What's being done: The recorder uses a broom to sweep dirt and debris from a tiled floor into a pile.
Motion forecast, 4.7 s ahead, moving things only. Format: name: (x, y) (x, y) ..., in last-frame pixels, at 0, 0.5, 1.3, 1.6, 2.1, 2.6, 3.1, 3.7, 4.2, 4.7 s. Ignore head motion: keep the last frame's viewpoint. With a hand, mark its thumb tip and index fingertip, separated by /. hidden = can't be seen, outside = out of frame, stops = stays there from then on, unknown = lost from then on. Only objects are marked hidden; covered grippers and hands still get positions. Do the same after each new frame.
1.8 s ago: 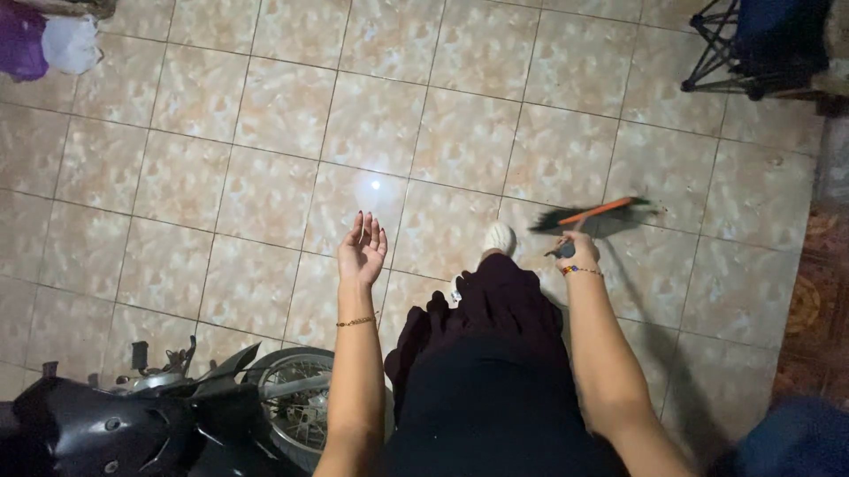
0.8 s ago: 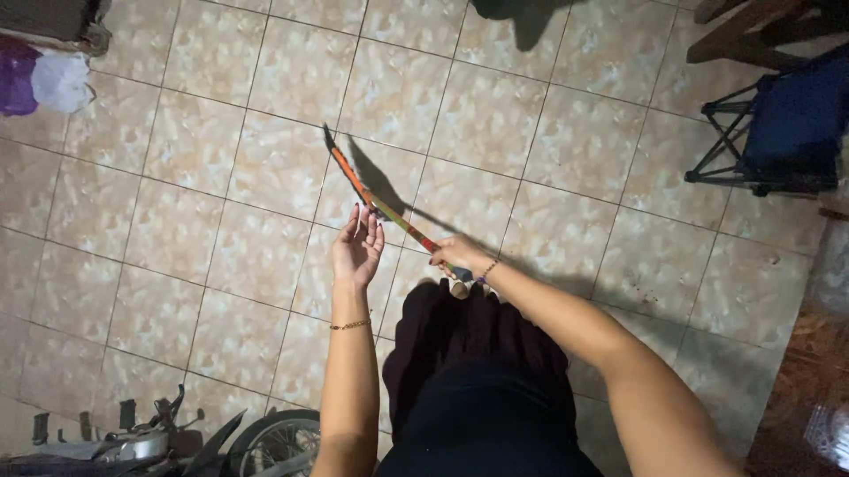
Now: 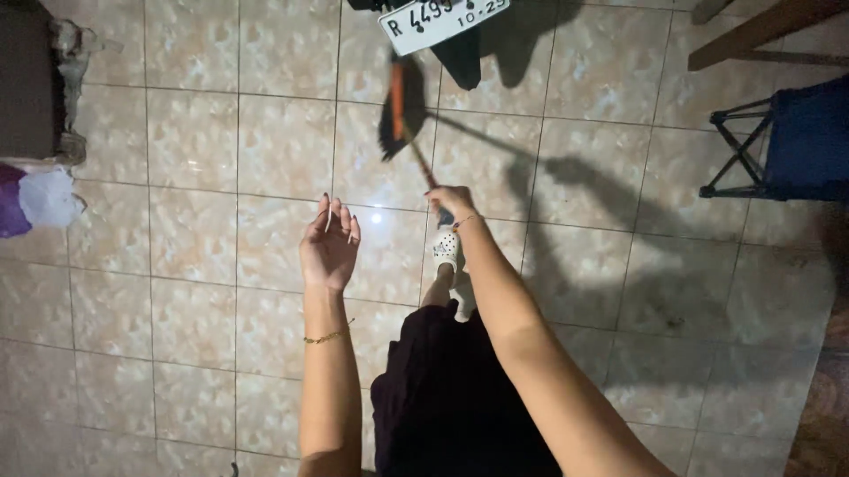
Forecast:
broom with orange head and black bristles: (411, 143) (467, 126) (545, 192) (474, 175) (555, 239) (626, 109) outside outside outside outside
left hand: (323, 216)/(325, 200) (361, 157)/(367, 143) (378, 140)/(384, 122) (382, 142)/(389, 125) (424, 112)/(435, 98) (479, 38)/(489, 23) outside outside outside outside
right hand: (429, 196)/(434, 201) (496, 192)/(496, 192) (556, 251)/(546, 251) (486, 275)/(490, 280) (547, 295)/(545, 302) (625, 225)/(619, 235) outside outside outside outside

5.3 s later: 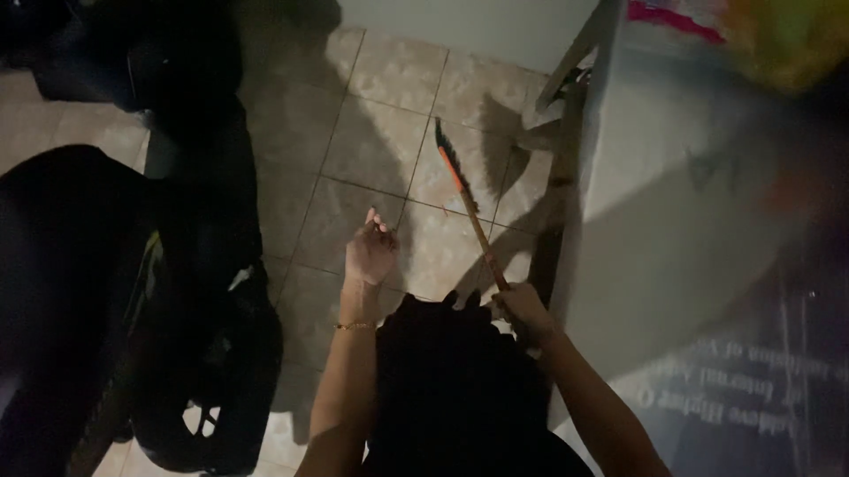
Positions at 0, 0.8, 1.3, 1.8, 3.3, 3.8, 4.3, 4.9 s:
broom with orange head and black bristles: (474, 219) (499, 102) (545, 4) (562, 3) (542, 8) (530, 11) (516, 75) (502, 62)
left hand: (368, 220)/(374, 211) (390, 92)/(395, 88) (390, 41)/(399, 33) (408, 11)/(411, 1) (410, 27)/(407, 20) (410, 31)/(405, 28) (412, 27)/(407, 20) (409, 45)/(403, 35)
right hand: (494, 296)/(497, 303) (529, 177)/(534, 179) (584, 67)/(589, 74) (600, 49)/(608, 62) (608, 56)/(614, 69) (601, 35)/(598, 47) (563, 102)/(565, 109) (549, 78)/(547, 86)

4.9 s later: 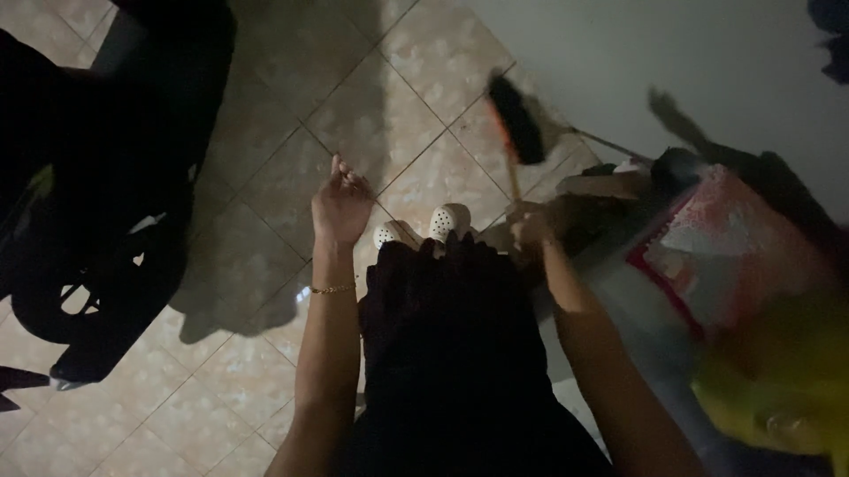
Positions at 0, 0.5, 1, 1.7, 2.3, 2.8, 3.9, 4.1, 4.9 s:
broom with orange head and black bristles: (512, 162) (535, 152) (484, 191) (446, 185) (563, 165) (523, 166) (479, 96) (480, 97) (411, 45)
left hand: (337, 173)/(340, 153) (337, 174)/(340, 153) (323, 177)/(326, 166) (329, 181)/(332, 175) (337, 185)/(339, 166) (339, 190)/(342, 168) (311, 199)/(310, 184) (297, 212)/(297, 196) (282, 157)/(285, 156)
right hand: (541, 215)/(537, 219) (552, 259)/(545, 248) (532, 260)/(526, 264) (493, 238)/(483, 245) (573, 251)/(571, 249) (581, 234)/(576, 233) (519, 172)/(520, 170) (486, 165)/(495, 173) (481, 136)/(475, 121)

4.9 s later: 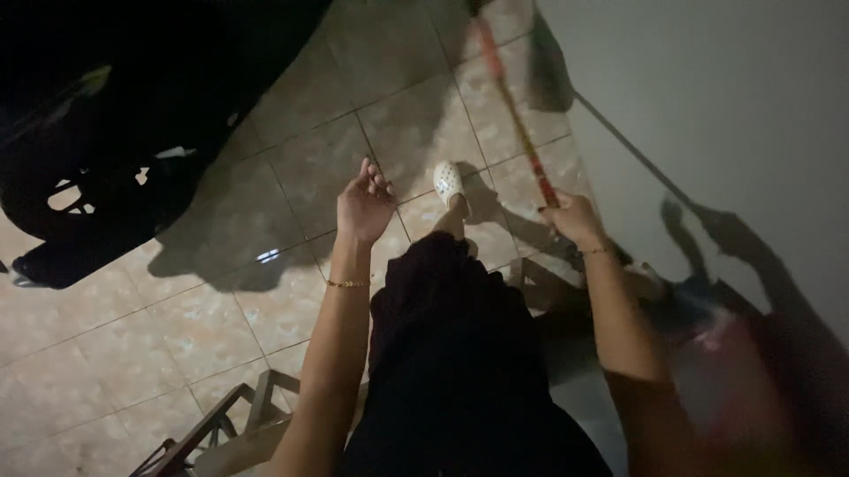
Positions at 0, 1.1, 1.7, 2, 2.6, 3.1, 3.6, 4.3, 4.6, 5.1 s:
broom with orange head and black bristles: (511, 106) outside (419, 79) outside outside outside outside outside (402, 8) (343, 99)
left hand: (362, 165)/(367, 168) (329, 56)/(330, 39) (320, 33)/(323, 16) (322, 44)/(326, 33) outside outside (371, 92)/(357, 88) (359, 149)/(346, 144) (361, 184)/(347, 179) (352, 206)/(338, 200)
right hand: (542, 211)/(539, 194) (545, 68)/(546, 74) (518, 119)/(519, 109) (535, 31)/(530, 28) outside outside outside outside (453, 47)/(457, 46) (443, 57)/(432, 63)

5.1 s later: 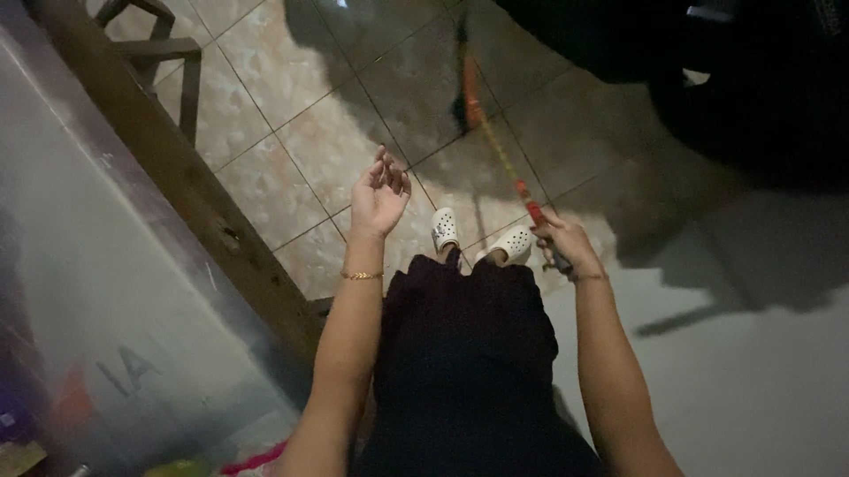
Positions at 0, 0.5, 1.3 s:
broom with orange head and black bristles: (488, 133) (508, 192) (546, 136)
left hand: (377, 165)/(381, 150) (333, 176)/(332, 162) (306, 157)/(301, 143)
right hand: (535, 232)/(530, 218) (504, 247)/(503, 250) (518, 206)/(520, 212)

